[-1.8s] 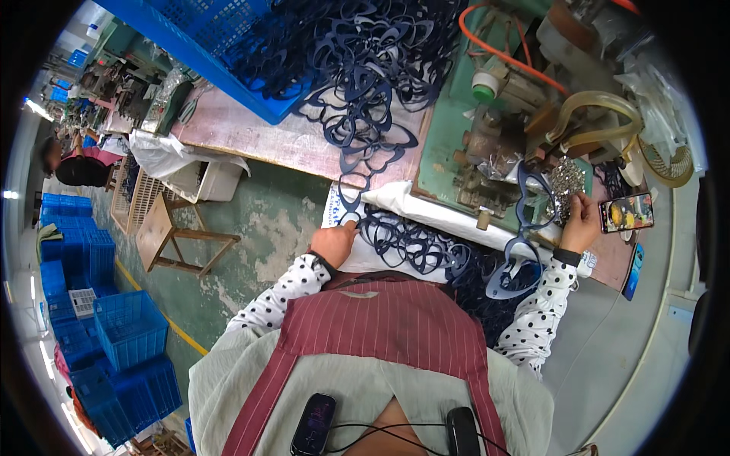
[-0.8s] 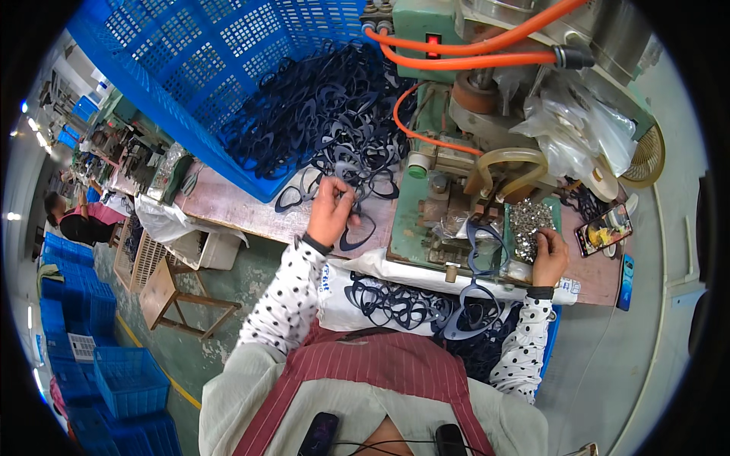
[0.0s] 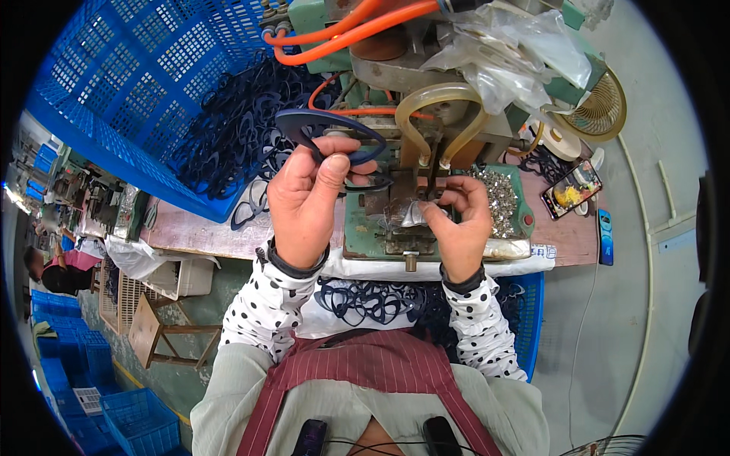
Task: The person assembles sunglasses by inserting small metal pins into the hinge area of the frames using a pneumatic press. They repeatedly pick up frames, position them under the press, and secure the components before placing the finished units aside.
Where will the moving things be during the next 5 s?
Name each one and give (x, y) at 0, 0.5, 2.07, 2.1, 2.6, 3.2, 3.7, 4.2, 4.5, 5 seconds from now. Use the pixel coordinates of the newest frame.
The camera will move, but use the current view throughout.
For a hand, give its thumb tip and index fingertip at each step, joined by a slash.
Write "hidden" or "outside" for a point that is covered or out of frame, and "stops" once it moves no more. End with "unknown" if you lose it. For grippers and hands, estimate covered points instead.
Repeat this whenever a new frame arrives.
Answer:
navy heart-shaped sunglasses frame: (340, 142) (432, 269) (438, 268) (438, 268) hidden hidden hidden hidden hidden hidden
navy heart-shaped sunglasses frame: hidden (328, 179) (333, 208) (351, 226) (429, 271) (434, 269) (434, 269) (434, 269) (434, 269) hidden
navy heart-shaped sunglasses frame: hidden hidden hidden hidden (293, 217) (293, 217) (293, 217) (287, 204) (374, 237) (430, 268)
left hand: (341, 157)/(350, 145) (430, 283)/(447, 269) (315, 206)/(323, 193) (335, 217)/(350, 199) (433, 290)/(453, 270) (428, 285)/(457, 277) (398, 265)/(411, 260) (297, 211)/(295, 205) (355, 228)/(375, 207) (430, 280)/(454, 265)
right hand: (423, 204)/(445, 180) (505, 196)/(517, 185) (492, 206)/(493, 201) (487, 204)/(488, 199) (431, 209)/(449, 183) (496, 211)/(504, 200) (501, 213)/(503, 208) (503, 212)/(504, 209) (486, 205)/(486, 195) (440, 213)/(455, 190)

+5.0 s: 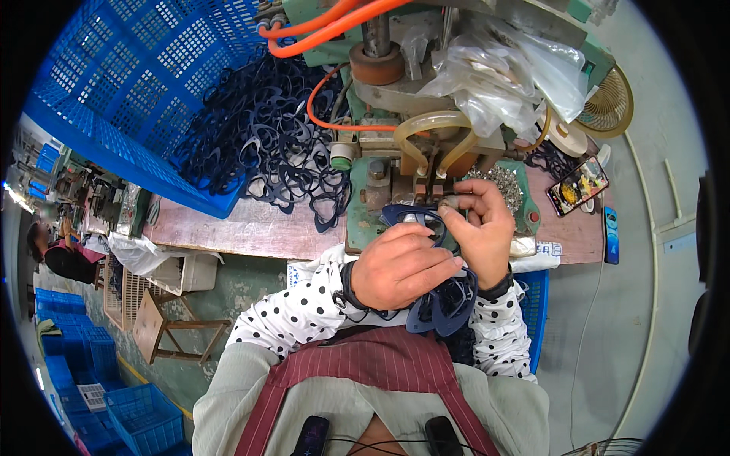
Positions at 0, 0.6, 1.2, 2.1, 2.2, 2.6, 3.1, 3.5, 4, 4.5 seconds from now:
navy heart-shaped sunglasses frame: hidden hidden hidden (285, 159) (310, 205) (429, 261) (437, 271) (437, 263) stops
navy heart-shaped sunglasses frame: hidden hidden hidden hidden hidden (326, 208) (326, 208) (326, 208) (336, 192) (330, 202)
left hand: (432, 277)/(456, 262) (429, 275)/(453, 272) (418, 287)/(430, 268) (282, 170)/(277, 165) (314, 194)/(313, 183) (430, 273)/(451, 259) (430, 286)/(455, 279) (429, 276)/(456, 269) (337, 187)/(335, 180) (342, 223)/(343, 209)
right hand: (443, 208)/(457, 184) (501, 191)/(515, 177) (503, 204)/(506, 203) (505, 201)/(506, 197) (496, 197)/(498, 192) (446, 208)/(451, 192) (466, 193)/(483, 168) (502, 219)/(512, 211) (503, 204)/(506, 202) (505, 204)/(508, 198)

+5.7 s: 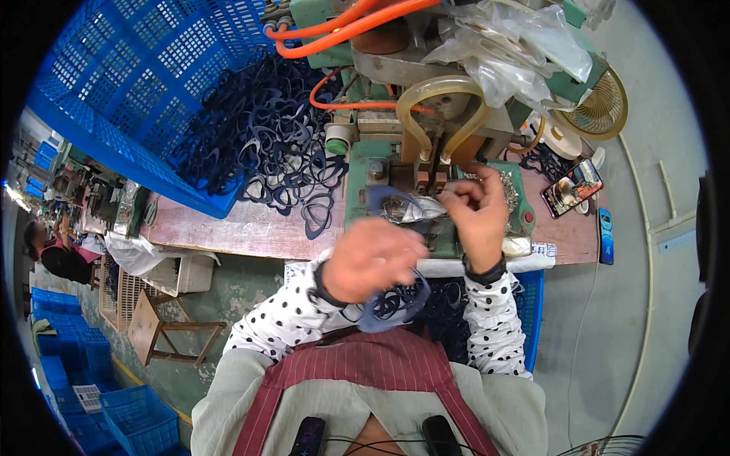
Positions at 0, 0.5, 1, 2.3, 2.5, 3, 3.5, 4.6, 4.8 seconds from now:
navy heart-shaped sunglasses frame: (395, 260) (433, 263) (432, 261) (432, 261) hidden hidden hidden hidden hidden
navy heart-shaped sunglasses frame: hidden hidden hidden (309, 180) (284, 149) (304, 149) (429, 264) stops
navy heart-shaped sunglasses frame: hidden hidden hidden (313, 202) (294, 168) (353, 192) (426, 305) (426, 304) (437, 300)
left hand: (413, 279)/(420, 251) (445, 285)/(456, 263) (372, 248)/(375, 241) (288, 156)/(300, 155) (307, 171)/(287, 155) (340, 163)/(332, 142) (426, 279)/(451, 270) (432, 324)/(432, 275) (431, 299)/(442, 278)
right hand: (441, 193)/(461, 169) (495, 210)/(504, 199) (504, 204)/(504, 204) (478, 195)/(478, 186) (461, 201)/(460, 190) (425, 201)/(451, 173) (453, 192)/(472, 168) (490, 202)/(493, 198) (493, 203)/(495, 199)

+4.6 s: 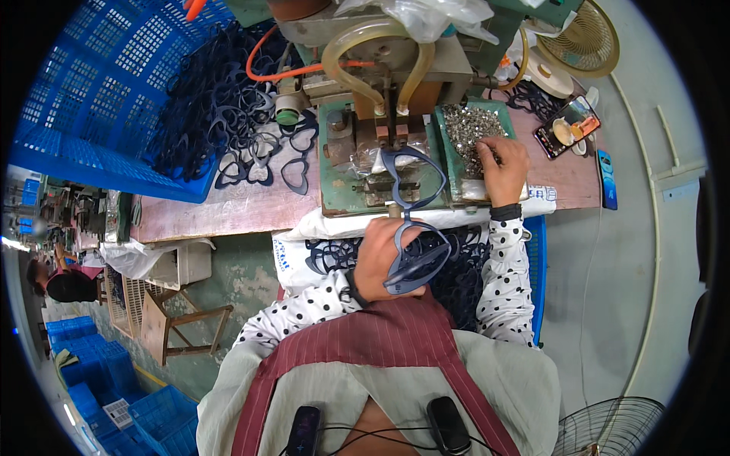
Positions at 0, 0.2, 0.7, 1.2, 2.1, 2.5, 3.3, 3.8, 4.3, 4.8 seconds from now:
navy heart-shaped sunglasses frame: (420, 262) (432, 257) (310, 209) (321, 192) (419, 216) (421, 214) (421, 214) hidden hidden hidden
navy heart-shaped sunglasses frame: (300, 157) (300, 157) (300, 157) (300, 157) (300, 157) (300, 157) (286, 152) (409, 216) (421, 220) (423, 216)
left hand: (428, 285)/(421, 230) (425, 257)/(434, 233) (310, 210)/(318, 200) (303, 176)/(325, 163) (406, 192)/(430, 187) (382, 206)/(393, 211) (290, 158)/(286, 146) (413, 224)/(433, 204) (415, 236)/(445, 228) (414, 232)/(443, 221)
right hand: (480, 146)/(484, 142) (484, 147)/(485, 143) (461, 141)/(459, 129) (406, 147)/(423, 121) (492, 159)/(500, 148) (490, 145)/(490, 143) (474, 139)/(472, 129) (415, 151)/(430, 123) (443, 133)/(463, 101) (488, 157)/(492, 151)

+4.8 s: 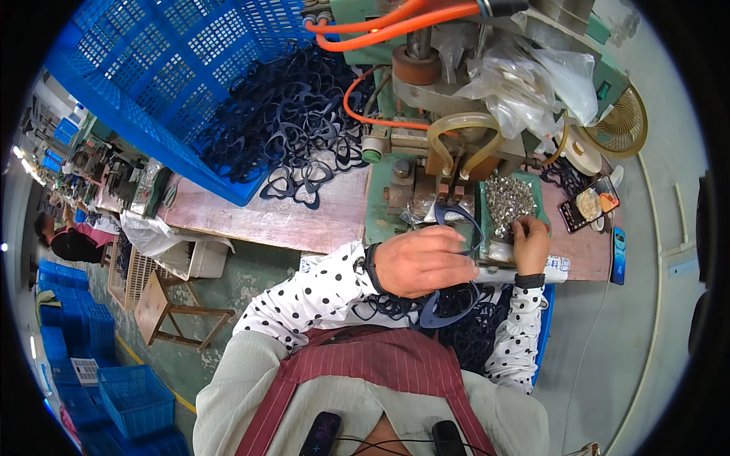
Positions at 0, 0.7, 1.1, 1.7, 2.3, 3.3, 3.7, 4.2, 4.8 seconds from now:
navy heart-shaped sunglasses frame: hidden hidden (360, 203) (444, 265) (449, 264) (449, 267) (449, 267) (449, 267) hidden
navy heart-shaped sunglasses frame: hidden hidden hidden hidden hidden hidden hidden (355, 205) (452, 270)
left hand: (446, 279)/(473, 273) (330, 180)/(333, 176) (359, 208)/(368, 195) (455, 282)/(470, 263) (449, 275)/(471, 272) (280, 162)/(274, 153) (328, 183)/(323, 179) (350, 198)/(355, 183) (453, 281)/(476, 265)
right hand: (515, 224)/(520, 219) (523, 215)/(524, 210) (509, 209)/(508, 201) (457, 204)/(476, 185) (518, 212)/(528, 202) (514, 216)/(518, 210) (509, 211)/(512, 210) (461, 213)/(471, 190) (516, 200)/(530, 185)

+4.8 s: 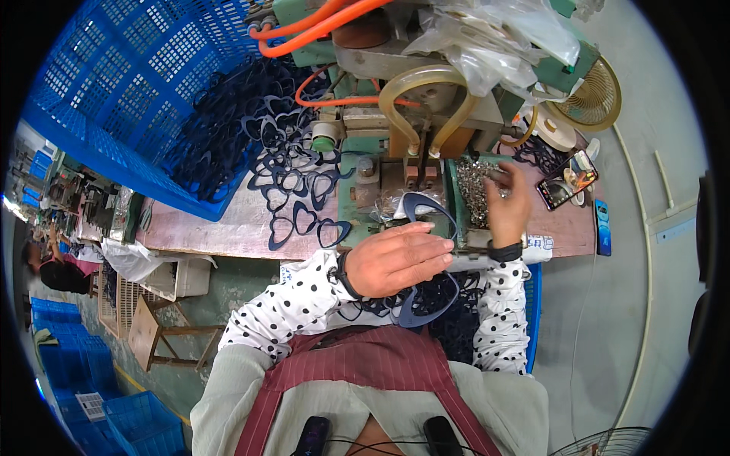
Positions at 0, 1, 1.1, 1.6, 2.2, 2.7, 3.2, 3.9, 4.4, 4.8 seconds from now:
navy heart-shaped sunglasses frame: (427, 260) (395, 258) (395, 258) (395, 258) hidden hidden hidden hidden hidden hidden
navy heart-shaped sunglasses frame: (321, 226) (318, 228) (318, 233) (343, 236) (422, 281) (424, 260) (426, 261) (427, 255) (427, 255) hidden
navy heart-shaped sunglasses frame: hidden hidden hidden hidden hidden (325, 186) (318, 190) (310, 194) (389, 231) (430, 264)
left hand: (427, 274)/(446, 256) (313, 210)/(300, 223) (313, 210)/(305, 223) (331, 223)/(338, 203) (420, 289)/(441, 276) (420, 274)/(450, 262) (412, 285)/(430, 268) (306, 197)/(312, 188) (386, 241)/(400, 229) (432, 287)/(448, 264)
right hand: (485, 183)/(499, 166) (484, 201)/(485, 197) (484, 202)/(484, 197) (461, 194)/(458, 183) (418, 196)/(437, 169) (499, 205)/(506, 194) (478, 204)/(488, 197) (487, 197)/(490, 192) (465, 190)/(465, 183) (419, 193)/(440, 167)

